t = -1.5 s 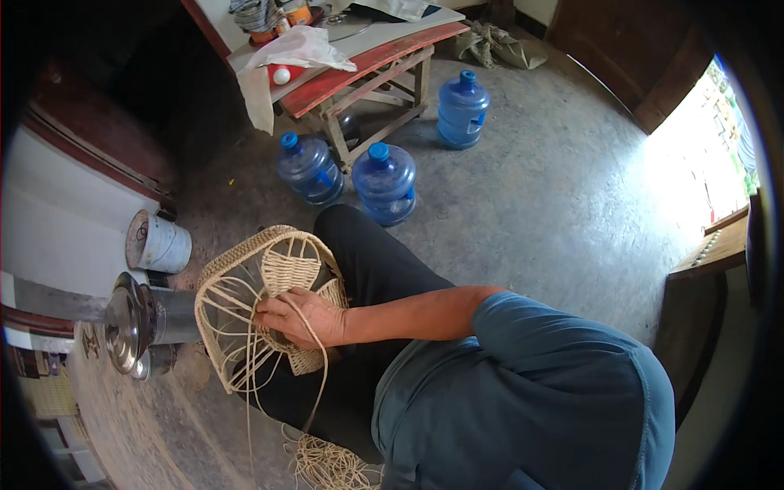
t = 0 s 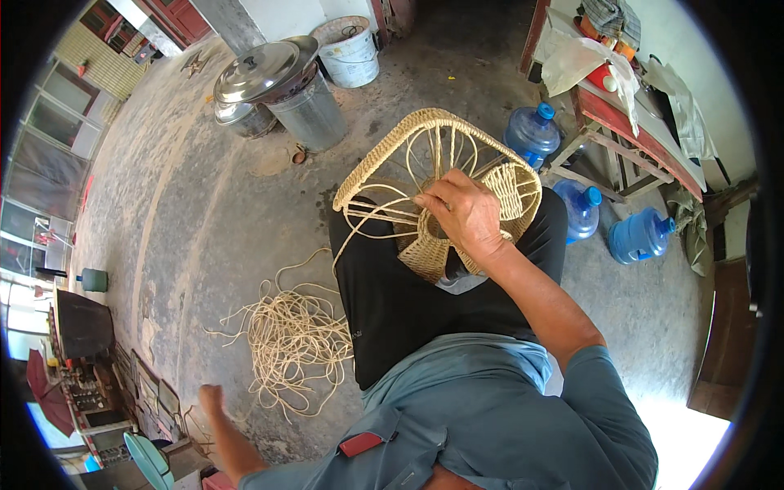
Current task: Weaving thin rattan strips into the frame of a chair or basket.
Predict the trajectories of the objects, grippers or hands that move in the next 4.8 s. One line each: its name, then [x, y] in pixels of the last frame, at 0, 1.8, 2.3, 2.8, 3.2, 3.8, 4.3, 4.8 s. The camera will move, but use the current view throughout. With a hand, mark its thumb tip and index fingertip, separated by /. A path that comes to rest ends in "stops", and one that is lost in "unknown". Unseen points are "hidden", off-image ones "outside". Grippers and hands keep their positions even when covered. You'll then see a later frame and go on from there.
long thin rattan strand: [349, 235] [549, 242] [449, 356] [367, 356] [285, 256] [319, 210] [395, 236] [449, 178]
left hand: [215, 386]/[215, 391] [457, 260]/[456, 256] [255, 308]/[257, 306] [175, 340]/[176, 338] [157, 335]/[159, 332] [197, 322]/[187, 310] [382, 239]/[380, 231] [425, 205]/[431, 191]
right hand: [424, 202]/[436, 200] [618, 221]/[613, 207] [660, 388]/[664, 384] [602, 267]/[602, 251] [419, 205]/[427, 194] [412, 191]/[416, 174] [415, 187]/[419, 161] [474, 184]/[470, 172]

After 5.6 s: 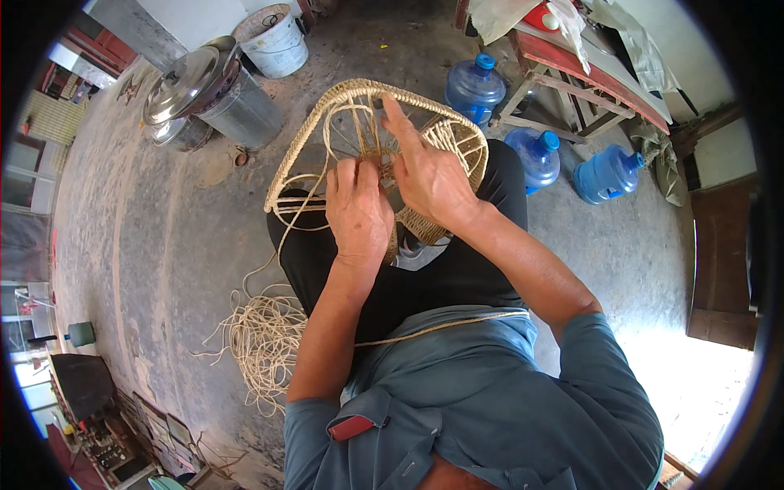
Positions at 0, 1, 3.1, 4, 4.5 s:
long thin rattan strand: [333, 122] [583, 181] [502, 204] [569, 96] [500, 166]
left hand: [372, 183]/[374, 161] [409, 174]/[417, 159] [407, 155]/[405, 153] [390, 152]/[386, 146] [400, 140]/[391, 129]
right hand: [401, 159]/[395, 96] [686, 219]/[684, 219] [630, 239]/[636, 229] [582, 153]/[582, 159] [567, 224]/[577, 213]

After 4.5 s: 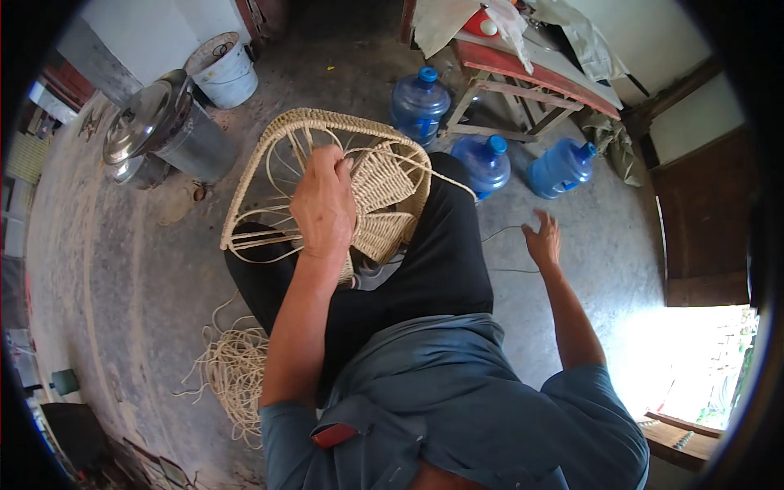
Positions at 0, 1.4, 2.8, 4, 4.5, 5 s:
long thin rattan strand: [447, 179] [453, 178] [258, 250] [260, 270] [285, 234] [208, 308]
left hand: [347, 164]/[336, 154] [298, 161]/[290, 154] [161, 356]/[144, 345] [174, 419]/[167, 419] [276, 266]/[275, 269] [128, 400]/[132, 394]
right hand: [526, 224]/[535, 212] [342, 223]/[324, 184] [300, 208]/[304, 187] [307, 206]/[288, 176] [310, 202]/[287, 174] [310, 199]/[277, 160]

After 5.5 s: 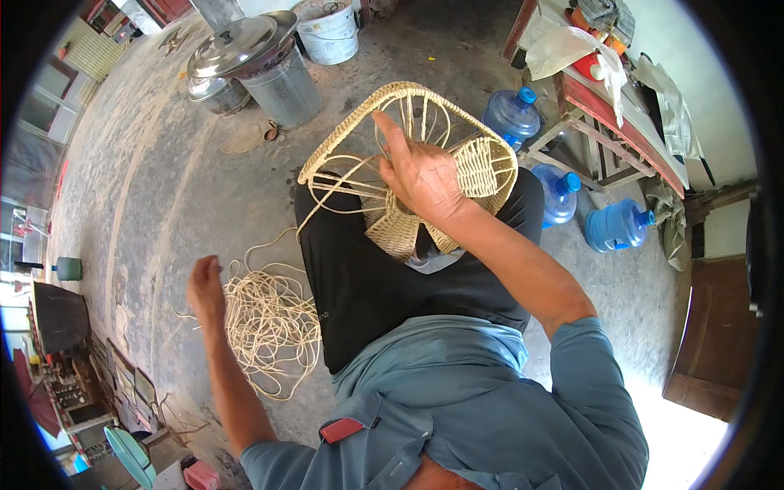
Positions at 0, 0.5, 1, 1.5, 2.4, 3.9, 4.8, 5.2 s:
long thin rattan strand: [316, 206] [358, 211] [428, 158] [438, 294] [266, 218] [401, 313] [432, 107] [392, 108]
left hand: [212, 262]/[212, 257] [338, 224]/[338, 216] [440, 194]/[439, 180] [297, 255]/[297, 252] [192, 268]/[190, 269] [282, 250]/[276, 240] [410, 161]/[411, 154] [408, 171]/[414, 158]
right hand: [390, 159]/[382, 113] [387, 159]/[388, 114] [473, 166]/[475, 141] [678, 313]/[680, 305] [589, 244]/[591, 235] [382, 157]/[387, 124] [462, 122]/[454, 110] [429, 153]/[436, 90]

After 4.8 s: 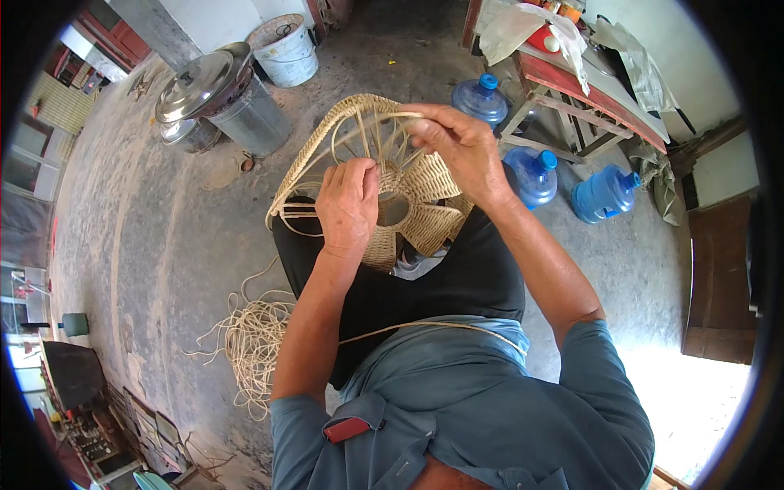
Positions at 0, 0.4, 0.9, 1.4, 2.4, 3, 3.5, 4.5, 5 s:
long thin rattan strand: [386, 116] [348, 124] [405, 150] [580, 198] [547, 148] [571, 279] [572, 270] [417, 144] [391, 140]
left hand: [375, 173]/[375, 166] [375, 183]/[378, 170] [386, 183]/[392, 165] [404, 181]/[412, 167] [396, 165]/[391, 167] [403, 161]/[400, 158] [393, 161]/[393, 154] [362, 173]/[359, 166] [343, 140]/[346, 131]
right hand: [416, 125]/[408, 115] [392, 161]/[387, 98] [432, 169]/[423, 132] [672, 231]/[670, 224] [614, 163]/[612, 155] [683, 342]/[678, 341] [682, 349]/[679, 346] [439, 182]/[431, 163] [398, 207]/[380, 170]

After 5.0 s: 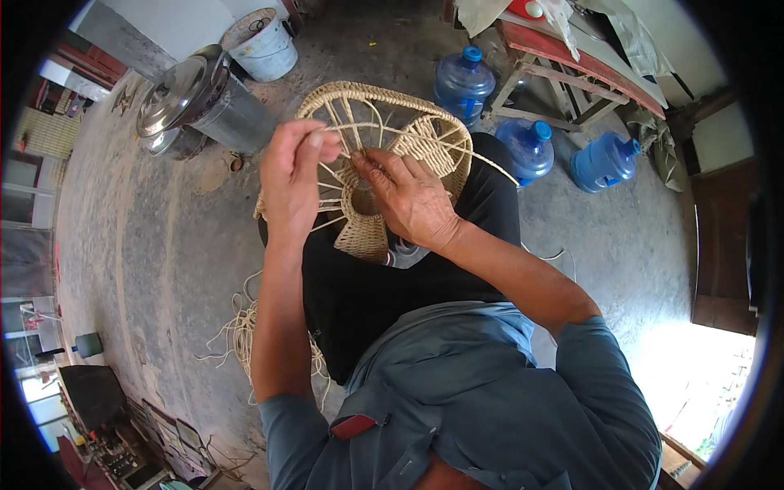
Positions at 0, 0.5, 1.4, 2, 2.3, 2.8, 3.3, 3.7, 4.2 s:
long thin rattan strand: [368, 126] [426, 136] [243, 255] [286, 238] [319, 179] [301, 208] [321, 183] [244, 232] [254, 247]
left hand: [315, 134]/[319, 123] [340, 136]/[328, 132] [165, 331]/[159, 328] [197, 356]/[182, 347] [310, 204]/[302, 198] [282, 233]/[275, 230] [312, 198]/[316, 207] [181, 295]/[177, 301] [203, 432]/[203, 439]
right hand: [384, 194]/[359, 159] [376, 189]/[359, 152] [346, 181]/[341, 168] [341, 174]/[336, 146] [341, 172]/[336, 141] [342, 173]/[333, 142] [340, 172]/[329, 140] [335, 167]/[312, 127] [322, 160]/[287, 122]

